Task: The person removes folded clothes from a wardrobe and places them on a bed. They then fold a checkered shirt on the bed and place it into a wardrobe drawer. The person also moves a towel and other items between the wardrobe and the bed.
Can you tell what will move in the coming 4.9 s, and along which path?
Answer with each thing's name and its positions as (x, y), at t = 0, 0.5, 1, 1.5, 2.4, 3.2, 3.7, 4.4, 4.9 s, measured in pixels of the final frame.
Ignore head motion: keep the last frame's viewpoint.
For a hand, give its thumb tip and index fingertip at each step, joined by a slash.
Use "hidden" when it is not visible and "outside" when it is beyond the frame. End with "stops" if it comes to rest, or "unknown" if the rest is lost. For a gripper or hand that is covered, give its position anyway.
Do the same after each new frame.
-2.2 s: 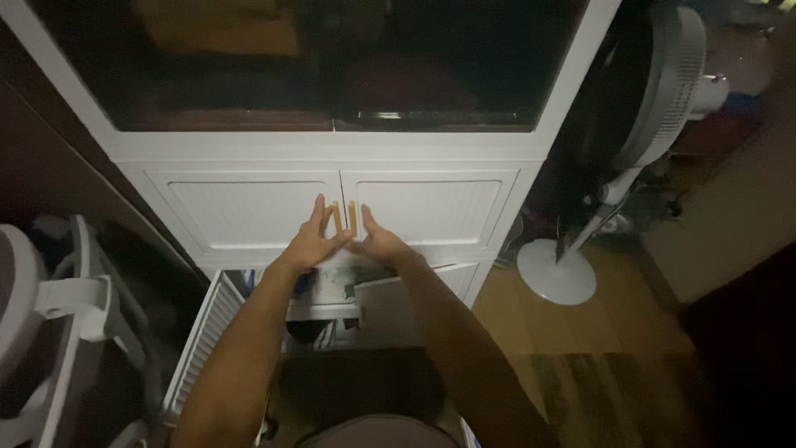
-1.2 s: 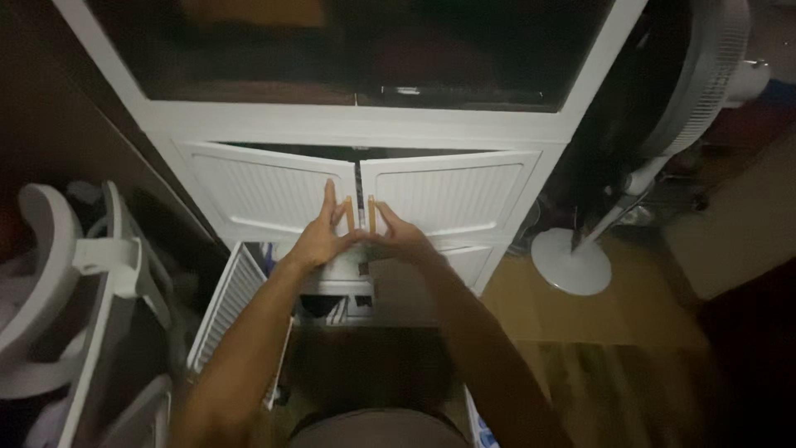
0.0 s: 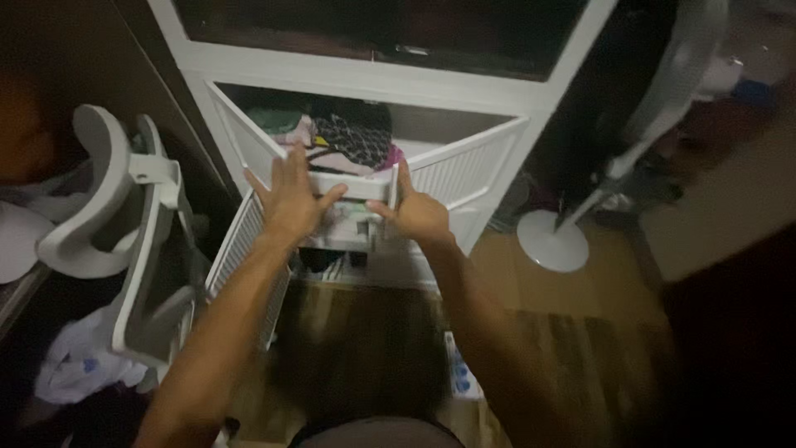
white ribbed left-hinged cabinet door: (252, 152) (225, 178) (203, 151) stops
white ribbed right-hinged cabinet door: (458, 174) (484, 187) (539, 182) stops
left hand: (348, 190)/(297, 142) (329, 248)/(262, 181) (333, 249)/(261, 187) (332, 210)/(269, 160) (329, 151)/(286, 115) (331, 151)/(291, 125) (328, 127)/(283, 104) (324, 99)/(276, 66) (321, 106)/(286, 65)
right hand: (369, 206)/(411, 158) (364, 250)/(423, 188) (388, 247)/(439, 195) (374, 216)/(413, 167) (345, 164)/(367, 127) (344, 151)/(362, 118) (344, 134)/(365, 102) (347, 111)/(371, 77) (355, 116)/(366, 81)

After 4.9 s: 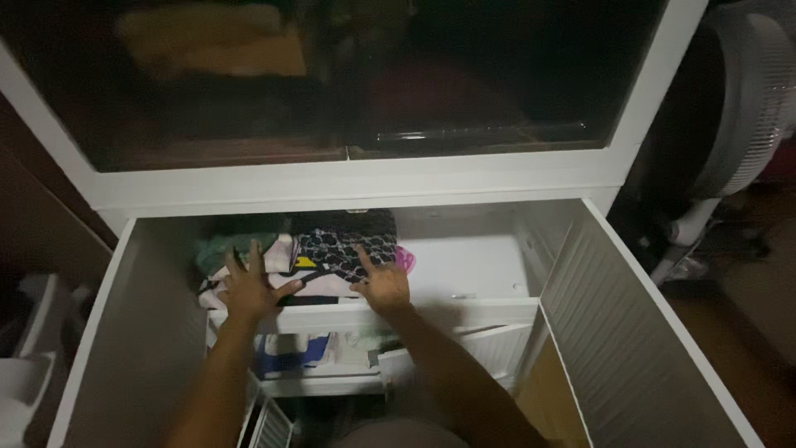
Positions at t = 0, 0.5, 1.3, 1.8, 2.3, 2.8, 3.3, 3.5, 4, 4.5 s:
green garment: (234, 250) (234, 250) (244, 257) (253, 252) (259, 263) (260, 263) (264, 265) (261, 267) (262, 262) (253, 305)
black garment with white chain pattern: (348, 250) (348, 250) (351, 258) (355, 254) (357, 272) (358, 273) (359, 275) (357, 278) (357, 280) (366, 353)
left hand: (304, 288)/(254, 242) (306, 272)/(267, 246) (290, 266)/(256, 249) (304, 272)/(270, 256) (281, 281)/(235, 284) (284, 268)/(248, 272) (280, 265)/(259, 270) (274, 269)/(263, 269) (282, 274)/(258, 276) (273, 335)/(243, 327)
right hand: (351, 291)/(361, 244) (364, 271)/(367, 251) (350, 289)/(359, 244) (361, 283)/(351, 243) (354, 276)/(387, 248) (351, 280)/(384, 245) (348, 273)/(379, 240) (353, 270)/(384, 244) (345, 280)/(384, 241) (337, 385)/(395, 303)

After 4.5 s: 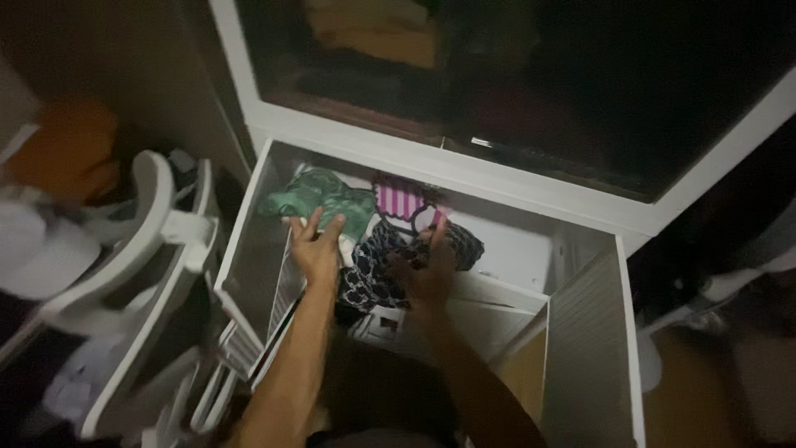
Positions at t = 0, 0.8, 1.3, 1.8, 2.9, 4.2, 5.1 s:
green garment: (321, 202) outside hidden hidden hidden hidden hidden
black garment with white chain pattern: (400, 265) outside hidden hidden hidden hidden hidden
left hand: (342, 218)/(319, 207) outside unknown
right hand: (387, 258)/(444, 217) outside unknown

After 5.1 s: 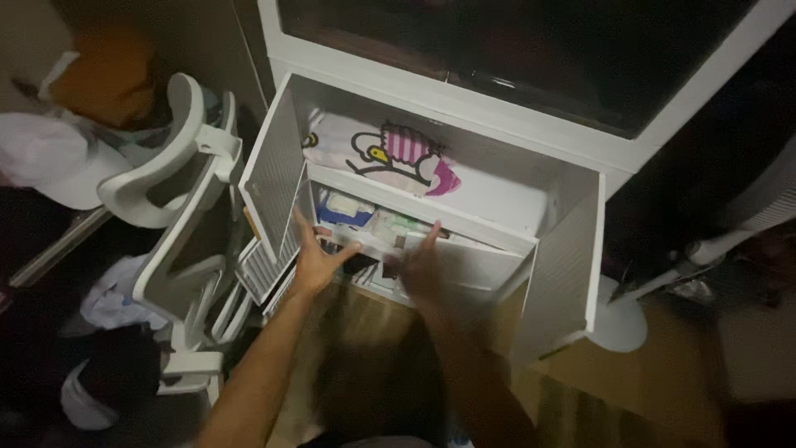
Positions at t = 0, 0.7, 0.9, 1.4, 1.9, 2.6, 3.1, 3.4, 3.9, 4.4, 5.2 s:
pink and white cartoon towel: (383, 156) (383, 156) (383, 156) (383, 156) (391, 146) (387, 144) (391, 144) (393, 143) (388, 135) (387, 130) (365, 160)
left hand: (361, 246)/(294, 203) (372, 152)/(329, 130) (366, 136)/(323, 118) (376, 112)/(338, 98) (379, 102)/(342, 94) (371, 109)/(342, 103) (376, 106)/(332, 111) (381, 106)/(341, 86) (376, 105)/(330, 99) (381, 99)/(336, 88) (350, 152)/(280, 128)
right hand: (385, 250)/(437, 217) (419, 156)/(459, 140) (418, 138)/(458, 120) (413, 126)/(445, 110) (408, 126)/(440, 112) (424, 131)/(454, 121) (426, 117)/(459, 119) (422, 111)/(458, 115) (418, 96)/(452, 103) (414, 111)/(444, 106) (396, 162)/(438, 143)

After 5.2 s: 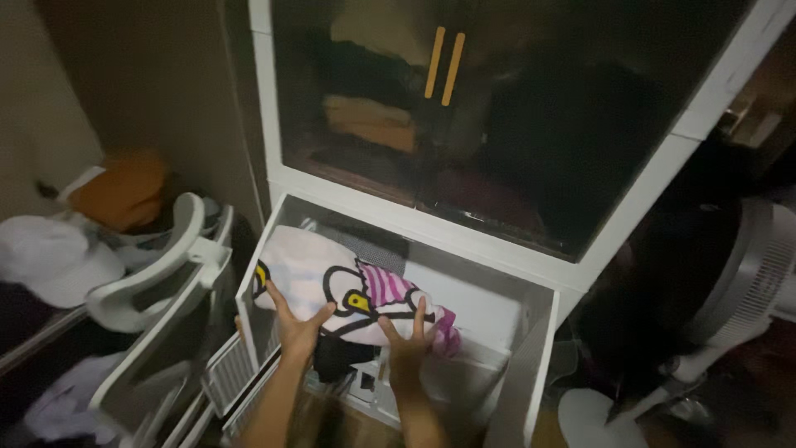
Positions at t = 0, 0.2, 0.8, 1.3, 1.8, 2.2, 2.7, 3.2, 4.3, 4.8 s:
pink and white cartoon towel: (352, 296) (328, 332) outside outside hidden hidden hidden hidden hidden hidden
left hand: (334, 308)/(267, 283) (308, 345)/(232, 316) outside unknown
right hand: (379, 318)/(423, 296) (360, 359)/(408, 327) outside/(298, 429) outside unknown

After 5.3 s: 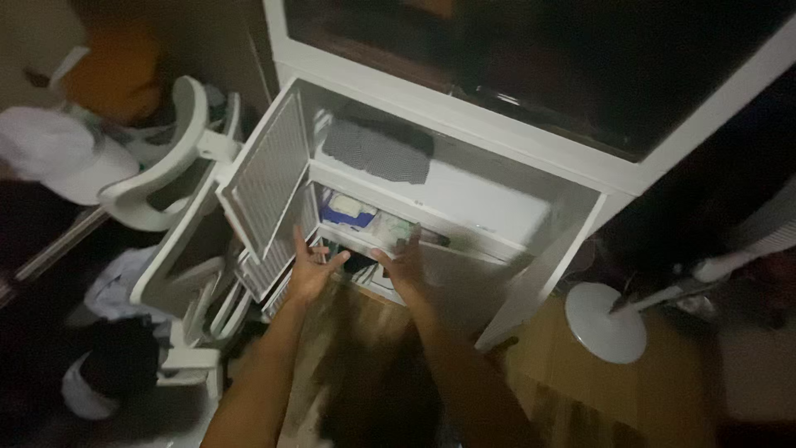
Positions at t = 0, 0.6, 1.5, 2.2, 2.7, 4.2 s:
folded black and white checkered shirt: (377, 151) (377, 151) (377, 151) (377, 151) (395, 94) (395, 137)
left hand: (347, 255)/(292, 227) (383, 201)/(343, 173) (397, 124)/(365, 92) (403, 105)/(373, 70) (390, 86)/(358, 63) (384, 135)/(352, 106)
right hand: (372, 249)/(420, 224) (400, 201)/(432, 184) (410, 127)/(447, 107) (410, 111)/(442, 87) (411, 100)/(439, 86) (414, 132)/(444, 119)

